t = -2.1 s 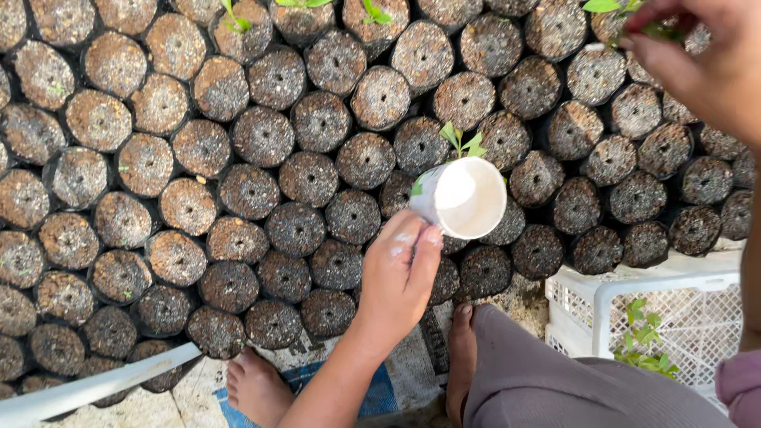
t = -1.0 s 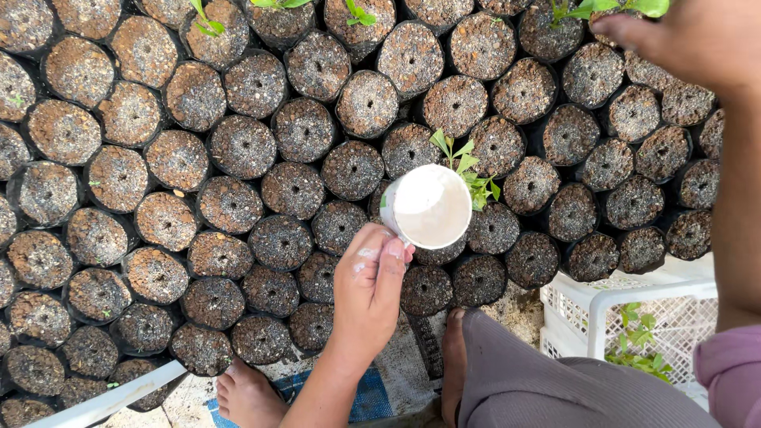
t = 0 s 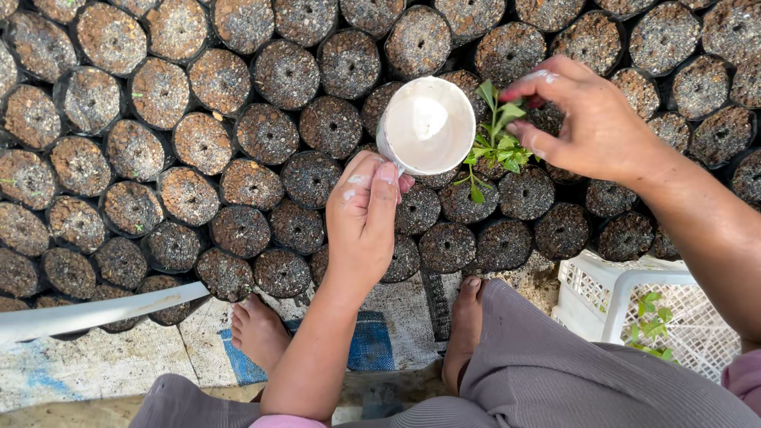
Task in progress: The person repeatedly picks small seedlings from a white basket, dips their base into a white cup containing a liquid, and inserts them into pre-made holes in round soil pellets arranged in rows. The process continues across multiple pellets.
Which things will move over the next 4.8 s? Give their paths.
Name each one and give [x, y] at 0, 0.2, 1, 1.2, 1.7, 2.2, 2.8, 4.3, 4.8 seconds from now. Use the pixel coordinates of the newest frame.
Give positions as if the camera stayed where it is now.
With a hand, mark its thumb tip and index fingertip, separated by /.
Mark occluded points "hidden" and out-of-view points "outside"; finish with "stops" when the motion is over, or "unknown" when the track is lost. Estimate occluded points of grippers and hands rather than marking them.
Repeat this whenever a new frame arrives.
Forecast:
white paper cup with green mark: [426, 126] [424, 124] [460, 139] [474, 147] [484, 153] [478, 147] [447, 142] [406, 122] [409, 123]
long-leaved green seedling: [495, 112] [499, 105] [576, 109] [553, 140] [514, 158] [555, 144] outside outside outside
left hand: [387, 166]/[400, 185] [387, 164]/[400, 181] [428, 176]/[427, 188] [444, 186]/[439, 194] [457, 191]/[453, 198] [449, 184]/[442, 194] [417, 176]/[418, 189] [373, 162]/[385, 182] [373, 164]/[384, 183]
right hand: [514, 132]/[511, 98] [503, 133]/[508, 113] [563, 128]/[562, 105] [541, 154]/[538, 133] [536, 173]/[512, 155] [564, 147]/[557, 133] outside [515, 159]/[519, 131] [557, 144]/[544, 134]

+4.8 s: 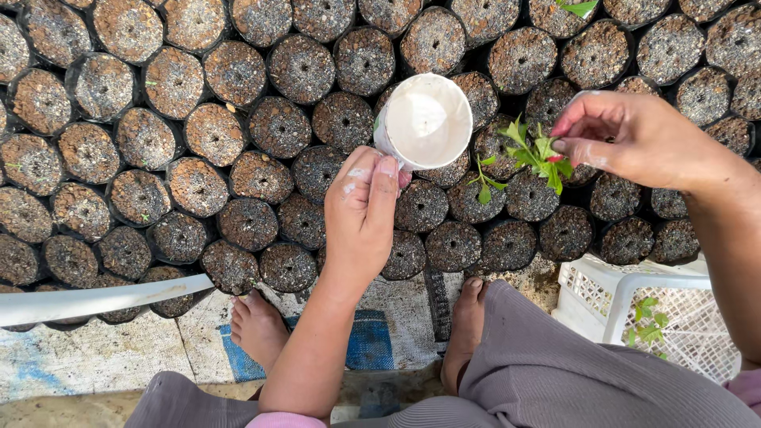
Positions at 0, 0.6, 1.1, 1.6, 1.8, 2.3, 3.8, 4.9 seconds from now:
white paper cup with green mark: [424, 121] [443, 120] [450, 123] [466, 129] [484, 140] [502, 157] [429, 148] [424, 147]
small green seedling: [547, 155] [529, 150] [575, 122] [602, 127] [586, 144] [516, 159] outside [495, 4]
left hand: [388, 160]/[397, 180] [407, 155]/[413, 176] [415, 160]/[421, 175] [432, 168]/[437, 175] [453, 177]/[448, 187] [479, 192]/[469, 198] [405, 185]/[404, 198] [397, 182]/[400, 194]
right hand: [565, 149]/[552, 138] [527, 168]/[538, 146] [594, 139]/[601, 128] [614, 139]/[611, 120] [588, 149]/[579, 134] [539, 167]/[537, 153] [513, 6]/outside [542, 16]/[569, 7]

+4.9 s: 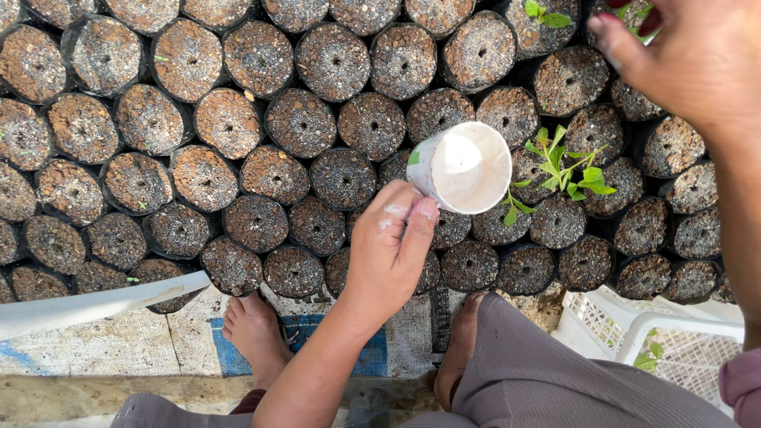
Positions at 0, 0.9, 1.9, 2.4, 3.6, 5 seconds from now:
white paper cup with green mark: [463, 168] [472, 148] [525, 183] [515, 179] [423, 156] [430, 149]
leafy green seedling: [551, 155] [577, 133] [564, 179] [546, 170] [519, 29] [488, 30]
left hand: [429, 203]/[428, 213] [431, 186]/[436, 201] [495, 223]/[485, 224] [483, 216]/[472, 219] [394, 195]/[395, 207] [396, 192]/[399, 206]
right hand: [597, 36]/[627, 30] [584, 155]/[589, 146] [558, 207]/[564, 179] [567, 201]/[571, 182] [519, 40]/[527, 37] [504, 67]/[520, 13]

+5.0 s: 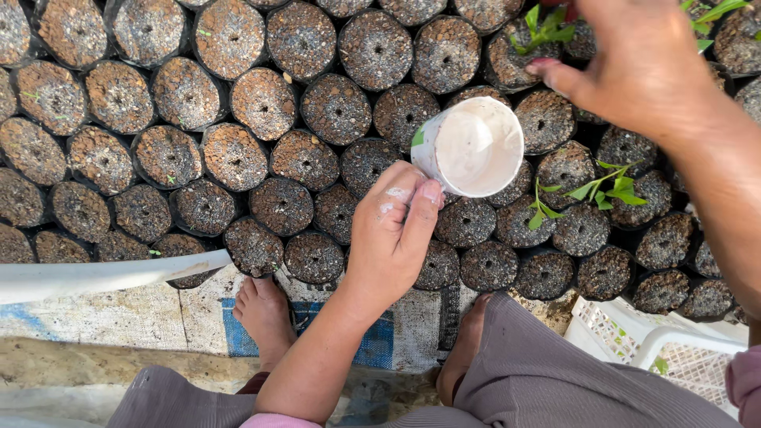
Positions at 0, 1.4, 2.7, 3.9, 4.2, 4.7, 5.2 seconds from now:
white paper cup with green mark: [471, 146] [553, 170] [525, 155] [484, 142] [478, 135] [508, 123] [518, 132]
broad-leaved green seedling: [602, 185] outside [701, 58] outside stops
thin green seedling: [540, 207] [540, 207] [540, 207] [540, 207] [540, 207] [540, 207] [609, 182]
left hand: [433, 186]/[432, 201] [513, 199]/[499, 209] [488, 187]/[484, 193] [448, 178]/[444, 192] [437, 175]/[443, 192] [453, 163]/[459, 187] [467, 172]/[470, 188]
right hand: [546, 70]/[571, 15] [758, 159]/outside [638, 79]/[657, 60] [510, 3]/outside [606, 24]/[610, 3] [533, 228]/[548, 183] [618, 202]/[617, 178]

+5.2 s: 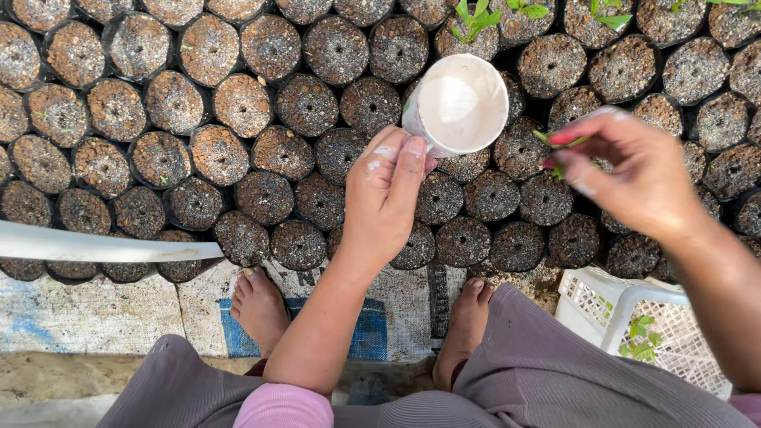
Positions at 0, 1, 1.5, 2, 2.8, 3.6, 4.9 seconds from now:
white paper cup with green mark: [458, 105] [481, 140] [421, 120] [390, 118] [424, 120] [524, 139] [504, 138]
thin green seedling: [556, 149] [522, 150] outside outside outside stops
green seedling with pointed leaves: [574, 162] [574, 162] [574, 162] [574, 162] [574, 162] [566, 172] [535, 157]
left hand: [417, 143]/[426, 161] [455, 177]/[450, 182] [396, 154]/[402, 161] [368, 154]/[373, 167] [395, 157]/[401, 167] [478, 171]/[475, 189] [478, 176]/[467, 180]
right hand: [569, 167]/[565, 145] [530, 163]/[521, 142] outside outside outside [578, 175]/[574, 153] [573, 160]/[556, 140]

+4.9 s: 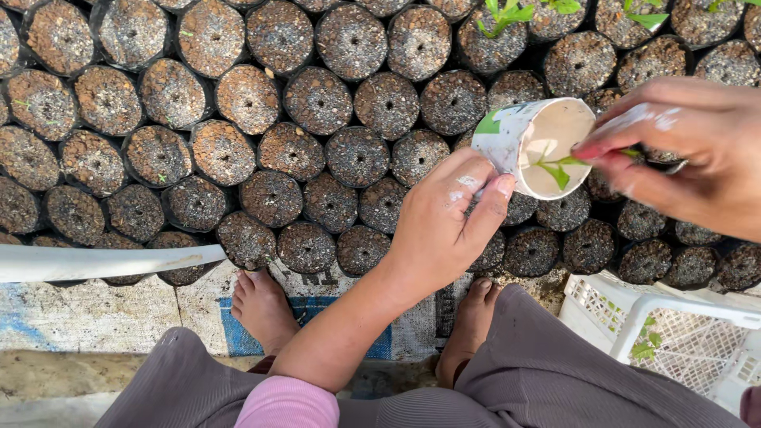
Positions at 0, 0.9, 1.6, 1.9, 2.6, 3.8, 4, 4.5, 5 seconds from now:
white paper cup with green mark: [537, 146] [449, 126] [440, 123] [441, 122] [475, 156] [342, 150] [338, 152] [341, 141] [354, 134]
green seedling with pointed leaves: [566, 165] outside outside outside outside outside outside outside outside
left hand: [509, 186]/[493, 189] [426, 151]/[428, 167] [417, 150]/[422, 164] [417, 150]/[422, 166] [399, 149]/[417, 181] [296, 178]/[313, 200] [293, 179]/[309, 203] [298, 170]/[313, 197] [309, 163]/[325, 185]
right hand: [605, 169]/[590, 149] outside outside outside outside outside outside outside outside

